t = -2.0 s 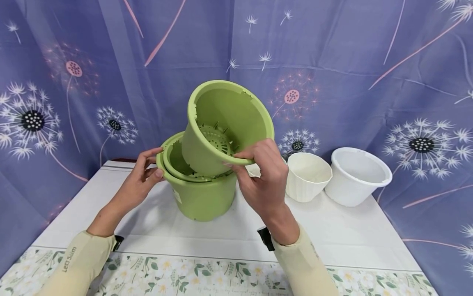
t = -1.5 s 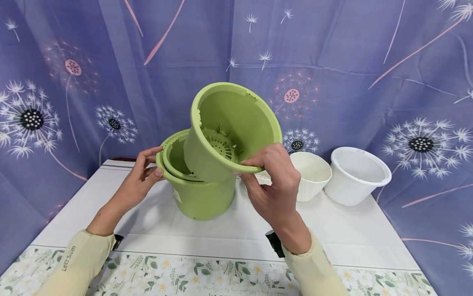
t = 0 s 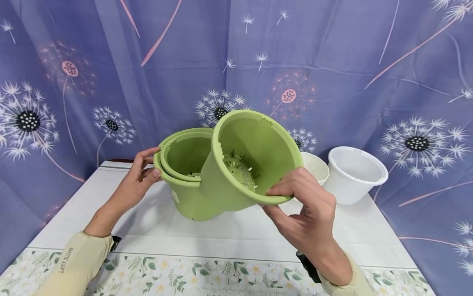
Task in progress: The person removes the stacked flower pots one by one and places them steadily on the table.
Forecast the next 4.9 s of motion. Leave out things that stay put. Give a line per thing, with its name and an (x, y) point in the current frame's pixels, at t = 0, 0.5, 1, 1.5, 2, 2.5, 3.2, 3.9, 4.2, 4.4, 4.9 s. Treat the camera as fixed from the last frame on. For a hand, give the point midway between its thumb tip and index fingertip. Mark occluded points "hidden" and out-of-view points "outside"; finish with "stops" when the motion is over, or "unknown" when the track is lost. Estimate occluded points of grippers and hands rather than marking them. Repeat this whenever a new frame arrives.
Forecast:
small green flower pot: (251, 161) (261, 172) (274, 183) (279, 194) (279, 205) (272, 210) (263, 217) stops
right hand: (270, 195) (279, 208) (294, 219) (299, 228) (300, 234) (292, 236) (283, 242) stops

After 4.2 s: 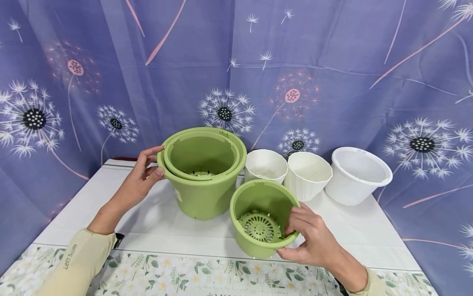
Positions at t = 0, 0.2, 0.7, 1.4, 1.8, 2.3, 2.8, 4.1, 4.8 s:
right hand: (283, 241) (283, 240) (283, 239) (276, 240) (275, 230) (278, 222) (277, 215) (254, 189) (235, 184)

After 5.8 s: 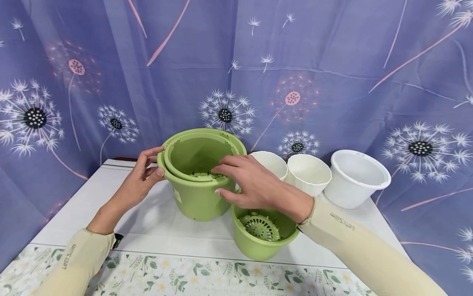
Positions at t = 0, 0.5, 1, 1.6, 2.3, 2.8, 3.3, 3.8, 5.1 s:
right hand: (216, 182) (208, 184) (208, 184) (212, 188) (214, 188) (213, 185) (209, 185) (210, 181) (218, 167)

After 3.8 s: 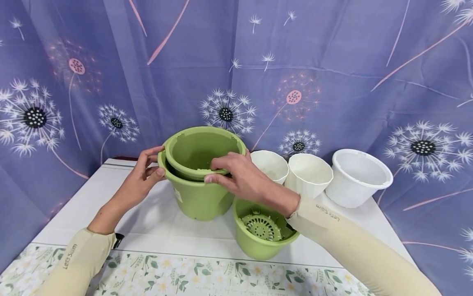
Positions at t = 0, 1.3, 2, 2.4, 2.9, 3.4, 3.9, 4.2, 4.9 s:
medium green flower pot: (205, 154) (202, 151) (205, 146) (208, 142) (211, 136) (215, 130) (221, 121) (227, 119) (248, 122)
right hand: (211, 181) (219, 167) (224, 159) (227, 154) (232, 146) (238, 140) (248, 132) (256, 131) (282, 140)

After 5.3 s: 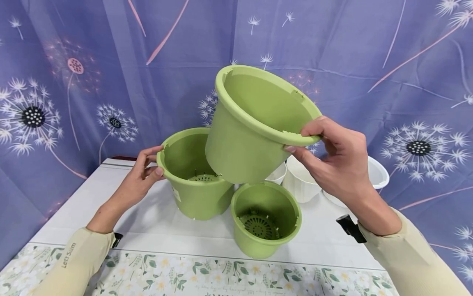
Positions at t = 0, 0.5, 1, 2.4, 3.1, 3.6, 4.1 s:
medium green flower pot: (258, 125) (275, 129) (294, 139) (368, 169) hidden hidden (372, 204)
right hand: (295, 144) (318, 153) (345, 169) (424, 198) unknown

